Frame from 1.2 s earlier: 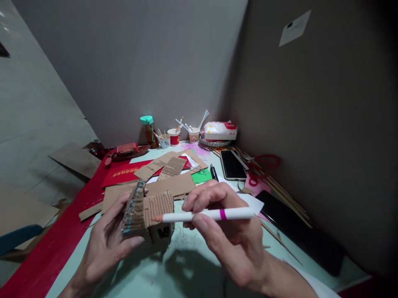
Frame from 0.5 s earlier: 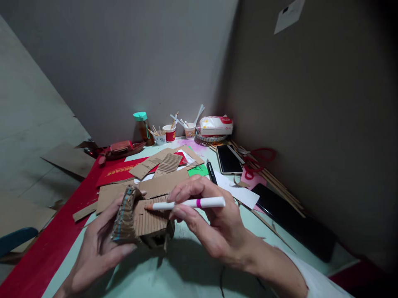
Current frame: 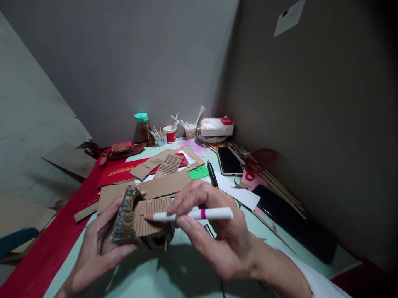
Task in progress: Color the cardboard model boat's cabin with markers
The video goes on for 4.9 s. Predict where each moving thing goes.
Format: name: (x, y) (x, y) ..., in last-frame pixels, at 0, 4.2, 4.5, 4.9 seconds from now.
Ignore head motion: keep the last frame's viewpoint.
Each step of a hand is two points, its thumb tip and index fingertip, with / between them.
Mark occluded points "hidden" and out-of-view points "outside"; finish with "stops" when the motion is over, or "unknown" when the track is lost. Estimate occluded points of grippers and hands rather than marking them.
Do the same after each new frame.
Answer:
cardboard model boat: (141, 219) hidden (144, 200) (153, 194)
white marker with magenta band: (190, 215) (185, 193) (215, 180) (199, 189)
right hand: (176, 219)/(182, 224) (189, 187)/(186, 191) (201, 160)/(200, 178) (179, 201)/(187, 187)

